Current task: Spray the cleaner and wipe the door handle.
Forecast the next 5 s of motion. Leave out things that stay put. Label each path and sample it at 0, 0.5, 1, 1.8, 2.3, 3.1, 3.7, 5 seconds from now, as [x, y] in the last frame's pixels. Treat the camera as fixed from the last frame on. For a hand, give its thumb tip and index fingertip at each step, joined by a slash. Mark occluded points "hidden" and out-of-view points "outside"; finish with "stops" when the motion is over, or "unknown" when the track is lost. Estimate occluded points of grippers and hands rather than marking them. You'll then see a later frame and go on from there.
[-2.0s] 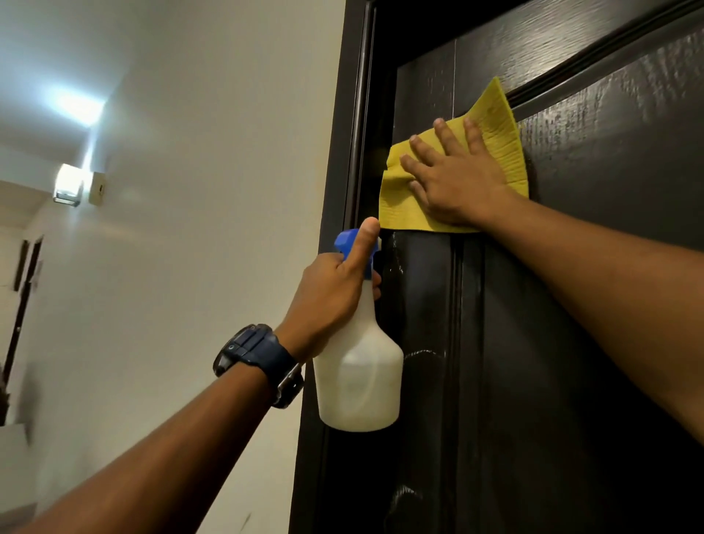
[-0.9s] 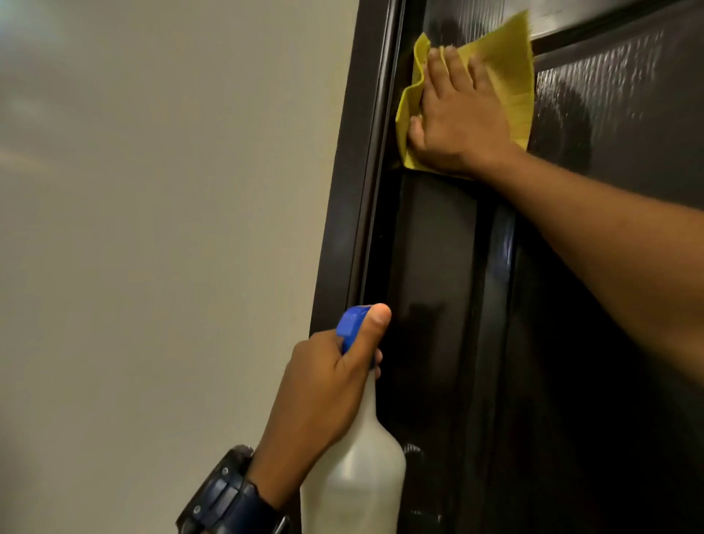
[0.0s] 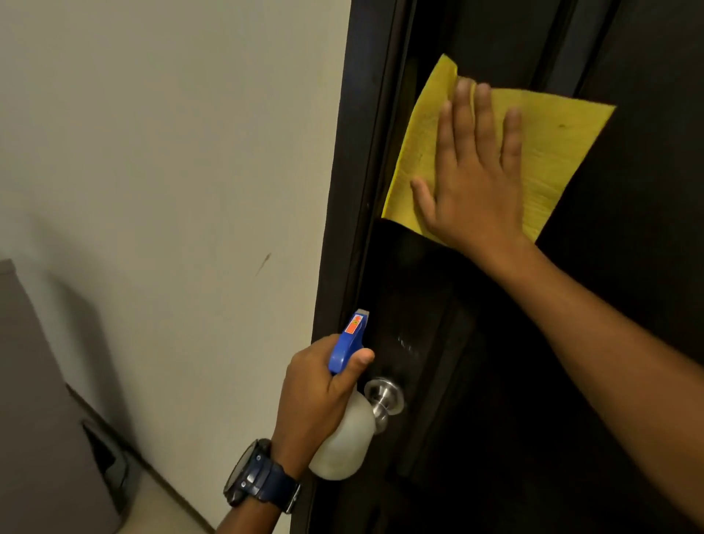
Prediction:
white spray bottle with blue nozzle: [348, 413] [323, 456] [331, 522] outside outside [272, 471] [251, 449] [325, 506]
yellow cleaning cloth: [489, 154] [414, 363] [448, 456] [455, 461] [384, 414] [347, 333] [320, 407] outside
left hand: [361, 345]/[356, 359] [329, 387]/[337, 395] [347, 466]/[345, 453] [385, 473]/[357, 495] [341, 478]/[331, 481] [276, 426]/[288, 424] [252, 403]/[263, 405] [342, 461]/[343, 472]
right hand: [419, 169]/[460, 93] [388, 367]/[376, 328] [441, 467]/[421, 424] [432, 472]/[428, 427] [361, 432]/[355, 407] [341, 331]/[358, 316] [318, 402]/[348, 378] [412, 530]/[387, 525]

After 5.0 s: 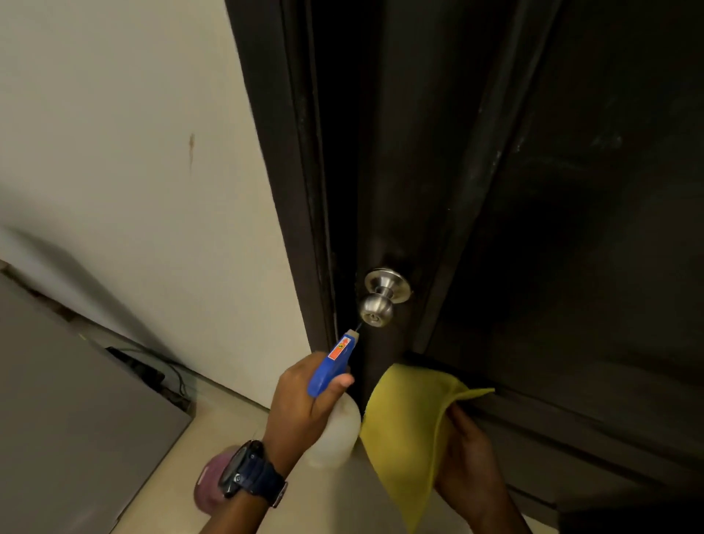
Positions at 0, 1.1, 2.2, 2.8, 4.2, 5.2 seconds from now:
white spray bottle with blue nozzle: [336, 407] [310, 411] [298, 410] [308, 396] [327, 400] [342, 388]
yellow cleaning cloth: [409, 432] [369, 350] [374, 329] [377, 325] [401, 394] [381, 334]
left hand: [345, 364]/[350, 371] [298, 364]/[312, 358] [281, 368]/[300, 357] [296, 347]/[311, 335] [312, 362]/[333, 340] [336, 340]/[341, 337]
right hand: [431, 406]/[407, 401] [379, 300]/[374, 304] [354, 314]/[343, 290] [356, 310]/[351, 293] [419, 354]/[408, 362] [386, 278]/[390, 312]

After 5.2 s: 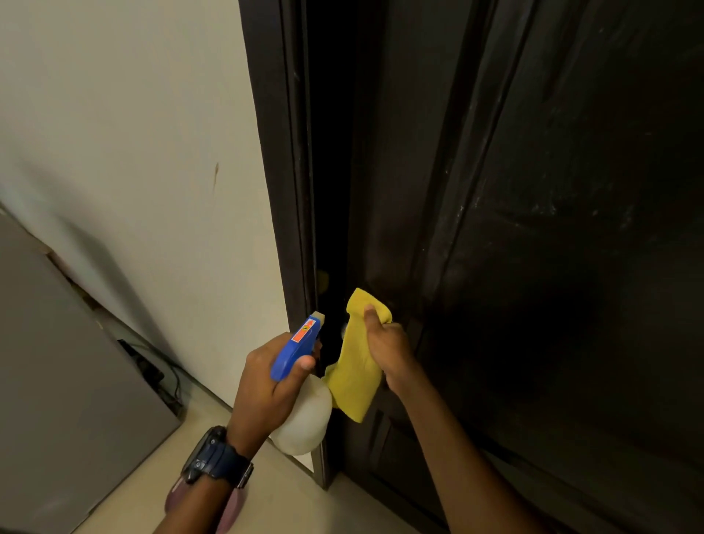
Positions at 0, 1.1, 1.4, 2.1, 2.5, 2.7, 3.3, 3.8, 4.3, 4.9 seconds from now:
white spray bottle with blue nozzle: [303, 394] [282, 454] [239, 471] [177, 513] [195, 503] [222, 469] [227, 401] [188, 381] [176, 377] [199, 362]
yellow cleaning cloth: [357, 358] [353, 345] [352, 357] [396, 332] [335, 352] [344, 351] [296, 357] [302, 338] [291, 323] [306, 331]
left hand: [302, 348]/[313, 350] [277, 418]/[290, 392] [232, 421]/[258, 408] [159, 466]/[220, 421] [185, 454]/[226, 424] [212, 420]/[248, 403] [216, 357]/[241, 352] [186, 337]/[223, 332] [179, 334]/[218, 327] [184, 322]/[230, 314]
right hand: [370, 306]/[369, 338] [304, 389]/[327, 322] [332, 345]/[335, 321] [344, 353]/[348, 347] [318, 345]/[326, 330] [338, 356]/[334, 334] [309, 336]/[331, 327] [309, 341]/[332, 328] [286, 338]/[316, 317] [303, 341]/[338, 307]

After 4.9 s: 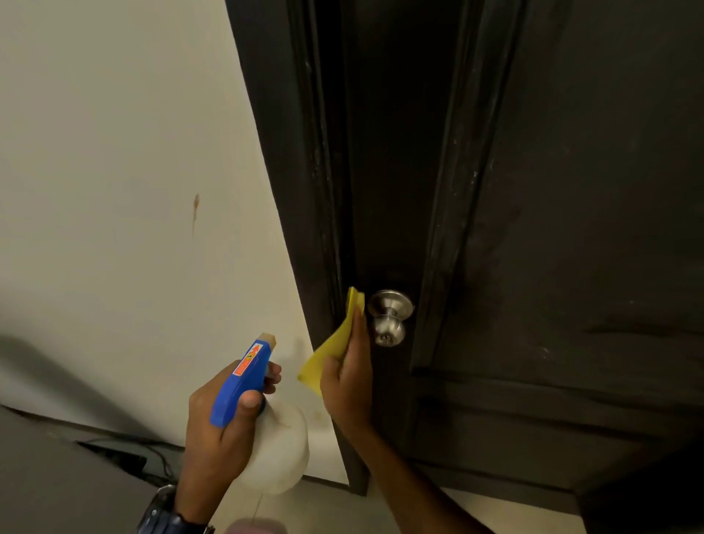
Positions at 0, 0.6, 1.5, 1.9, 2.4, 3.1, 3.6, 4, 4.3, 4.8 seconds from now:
white spray bottle with blue nozzle: [267, 423] [383, 449] [426, 507] [371, 466] [342, 419] [333, 393] [343, 398] [399, 472] [461, 516] [456, 518]
yellow cleaning cloth: [333, 347] [456, 471] [368, 313] [368, 338] [395, 361] [418, 331] [399, 298] [445, 326] [448, 271] [438, 297]
left hand: [238, 385]/[271, 358] [389, 409]/[387, 404] [409, 467]/[383, 444] [352, 420]/[342, 408] [326, 371]/[330, 367] [318, 348]/[322, 347] [326, 356]/[326, 350] [385, 425]/[361, 419] [447, 468]/[406, 457] [432, 477]/[400, 457]
right hand: [334, 358]/[358, 310] [476, 483]/[464, 449] [371, 343]/[355, 317] [389, 360]/[373, 331] [378, 353]/[383, 347] [435, 311]/[422, 304] [418, 313]/[388, 290] [457, 348]/[429, 327] [453, 282]/[417, 255] [434, 329]/[405, 301]

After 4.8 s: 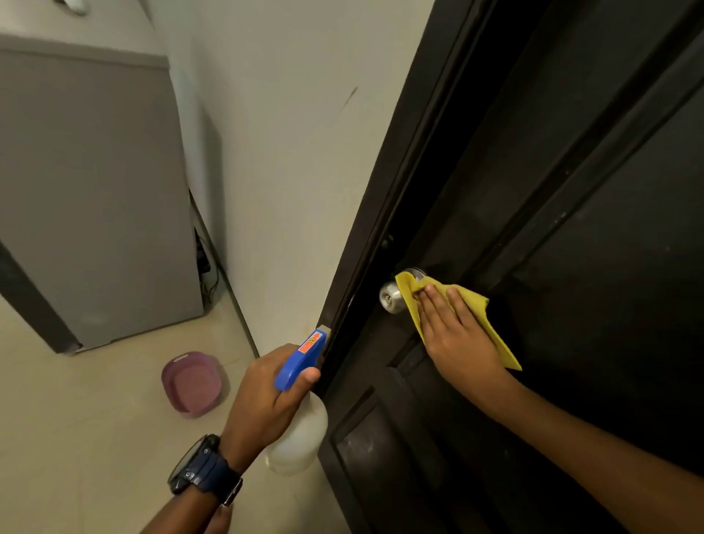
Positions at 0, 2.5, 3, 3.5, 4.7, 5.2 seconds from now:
white spray bottle with blue nozzle: [303, 410] hidden hidden [255, 354] [385, 380] [359, 369]
yellow cleaning cloth: [453, 312] hidden hidden [338, 302] [631, 195] [522, 238]

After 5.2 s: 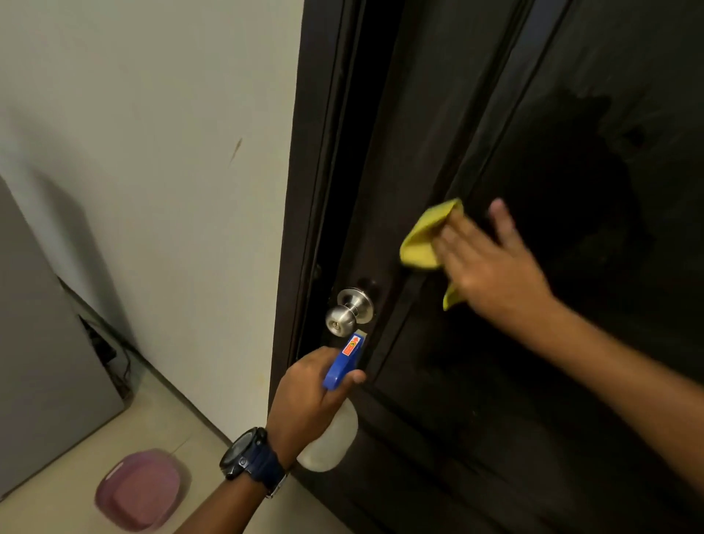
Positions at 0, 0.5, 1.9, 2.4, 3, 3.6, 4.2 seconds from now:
white spray bottle with blue nozzle: [339, 410] [308, 409] [302, 464] [290, 491] [263, 487] [242, 477] [232, 456]
yellow cleaning cloth: [431, 240] [380, 267] [339, 385] [390, 459] [331, 476] [295, 476] [284, 452]
left hand: [358, 369]/[352, 364] [320, 366]/[321, 367] [315, 420]/[301, 413] [305, 425]/[292, 437] [281, 402]/[275, 426] [266, 407]/[261, 405] [263, 397]/[250, 413]
right hand: [466, 260]/[457, 241] [394, 286]/[392, 273] [345, 394]/[332, 390] outside/[389, 495] [347, 438]/[332, 388] [297, 427]/[292, 407] [264, 421]/[282, 393]

